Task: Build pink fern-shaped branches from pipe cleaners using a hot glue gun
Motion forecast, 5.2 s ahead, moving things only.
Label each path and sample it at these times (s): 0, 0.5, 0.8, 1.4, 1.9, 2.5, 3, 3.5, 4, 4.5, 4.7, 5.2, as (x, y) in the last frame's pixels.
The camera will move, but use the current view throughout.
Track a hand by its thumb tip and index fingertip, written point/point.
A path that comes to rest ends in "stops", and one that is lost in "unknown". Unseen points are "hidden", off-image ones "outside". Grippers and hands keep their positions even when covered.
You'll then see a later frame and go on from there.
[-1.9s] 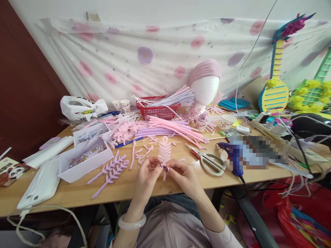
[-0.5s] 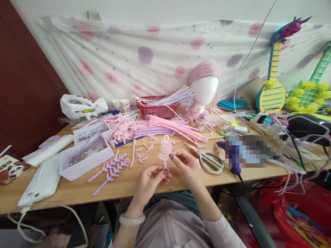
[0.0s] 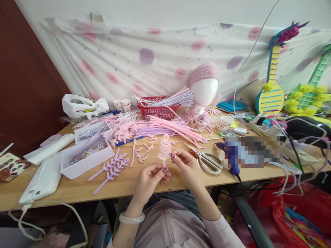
right hand: (172, 156)/(172, 155) (173, 154)/(172, 152) (173, 154)/(172, 155) (173, 158)/(172, 159) (172, 157)/(171, 158) (187, 159)/(188, 164) (172, 155)/(170, 157) (172, 154)/(171, 155) (174, 152)/(172, 154) (173, 153)/(171, 154) (185, 159)/(185, 161) (170, 158)/(170, 159)

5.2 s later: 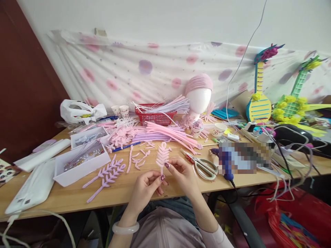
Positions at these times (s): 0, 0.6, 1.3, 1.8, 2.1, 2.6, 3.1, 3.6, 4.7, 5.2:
pink pipe cleaner fern branch: (163, 156) (164, 156) (164, 156) (161, 154) stops
blue hot glue gun: (225, 160) (225, 160) (225, 160) (225, 160) (222, 154) (221, 154) (231, 164) (182, 183) (180, 182) (195, 173)
right hand: (166, 163)/(166, 165) (167, 162)/(167, 164) (170, 161)/(169, 162) (217, 178)/(234, 195) (214, 158)/(219, 162) (213, 156)/(217, 164) (217, 163)/(215, 166) (173, 183)/(184, 192) (171, 183)/(184, 191) (190, 174)/(193, 179)

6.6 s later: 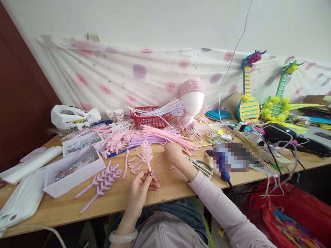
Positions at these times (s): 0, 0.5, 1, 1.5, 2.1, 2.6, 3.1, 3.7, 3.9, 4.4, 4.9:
pink pipe cleaner fern branch: (146, 154) (140, 158) (143, 156) (143, 156) (145, 156) (142, 156) (139, 158) (134, 167) (133, 167) (133, 166) (149, 154)
short pink pipe cleaner piece: (160, 164) (156, 175) (155, 172) (157, 172) (157, 174) (156, 171) (157, 174) (158, 178) (158, 179) (158, 178) hidden
left hand: (154, 173)/(153, 175) (155, 173)/(152, 175) (155, 173)/(155, 176) (155, 174)/(155, 177) (156, 174)/(154, 177) (155, 172)/(153, 177) (153, 172)/(149, 176) (156, 175)/(152, 178) (153, 174)/(148, 178) (153, 174)/(148, 179) (154, 174)/(158, 173)
right hand: (162, 151)/(163, 149) (158, 172)/(157, 173) (159, 171)/(157, 172) (161, 172)/(161, 169) (163, 175)/(161, 176) (163, 172)/(161, 171) (165, 174)/(163, 178) (160, 180)/(165, 184) (161, 177)/(166, 182) (163, 176)/(167, 181) (169, 167)/(169, 169)

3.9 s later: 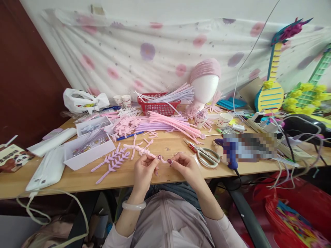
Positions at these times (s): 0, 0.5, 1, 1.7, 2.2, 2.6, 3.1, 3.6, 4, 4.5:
pink pipe cleaner fern branch: (141, 149) (141, 148) (157, 139) (162, 140) stops
left hand: (160, 157)/(155, 160) (160, 156)/(155, 161) (161, 157)/(165, 157) (162, 158)/(167, 160) stops
right hand: (168, 160)/(173, 165) (170, 159)/(173, 164) (176, 152)/(176, 153) (168, 146)/(168, 149) (168, 146)/(169, 151) (169, 149)/(168, 149) (169, 147)/(169, 150) (174, 147)/(172, 150) (185, 149)/(181, 156) (233, 148)/(244, 149)

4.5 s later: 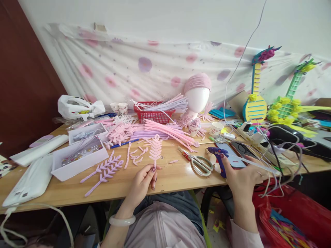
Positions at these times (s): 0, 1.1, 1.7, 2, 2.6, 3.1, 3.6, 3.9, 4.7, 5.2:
pink pipe cleaner fern branch: (156, 148) (154, 148) (155, 147) (156, 148) (152, 146) (147, 145) (141, 146) (145, 145) (153, 146) (153, 146)
blue hot glue gun: (220, 156) (176, 177) (175, 176) (175, 177) (215, 155) stops
short pink pipe cleaner piece: (173, 161) (173, 161) (173, 161) (173, 161) (173, 161) (173, 161) (173, 159) (169, 162) (170, 145) (170, 147)
left hand: (155, 167)/(160, 170) (155, 166)/(157, 173) (156, 167)/(158, 173) (156, 167)/(158, 173) (154, 166)/(158, 172) (152, 164)/(155, 168) (149, 163)/(151, 167) (151, 163)/(153, 169) (154, 165)/(157, 171) (154, 165)/(157, 170)
right hand: (223, 156)/(234, 157) (168, 178)/(178, 187) (166, 178)/(178, 188) (167, 178)/(178, 188) (206, 154)/(209, 161) (214, 175)/(221, 182) (178, 159)/(175, 161) (171, 160)/(169, 155) (172, 147)/(169, 149) (172, 149)/(168, 150)

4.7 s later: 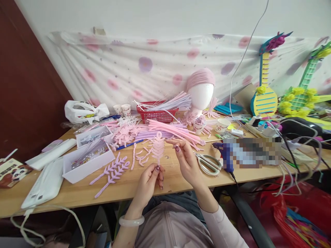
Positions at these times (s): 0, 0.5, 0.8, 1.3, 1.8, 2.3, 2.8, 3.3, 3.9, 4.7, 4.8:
pink pipe cleaner fern branch: (158, 147) (158, 146) (158, 146) (158, 147) (156, 147) (148, 147) (149, 147) (155, 149) (163, 151) (159, 150) (158, 149)
short pink pipe cleaner piece: (175, 146) (176, 148) (175, 150) (175, 151) (175, 156) (166, 164) (167, 164) (167, 167) (167, 166) (171, 166) (170, 166)
left hand: (160, 166)/(163, 172) (160, 166)/(163, 171) (160, 166)/(163, 172) (160, 166)/(163, 172) (160, 166)/(163, 171) (157, 164)/(159, 168) (157, 164)/(161, 166) (161, 167)/(165, 170) (164, 170)/(170, 174) (162, 170)/(168, 172) (163, 169)/(168, 171)
right hand: (178, 148)/(175, 149) (178, 149)/(173, 150) (177, 151)/(172, 152) (178, 152)/(172, 151) (177, 157)/(175, 158) (169, 166)/(168, 168) (173, 164)/(173, 166) (171, 164)/(172, 167) (171, 160)/(172, 164) (174, 162)/(170, 164) (173, 163)/(168, 166)

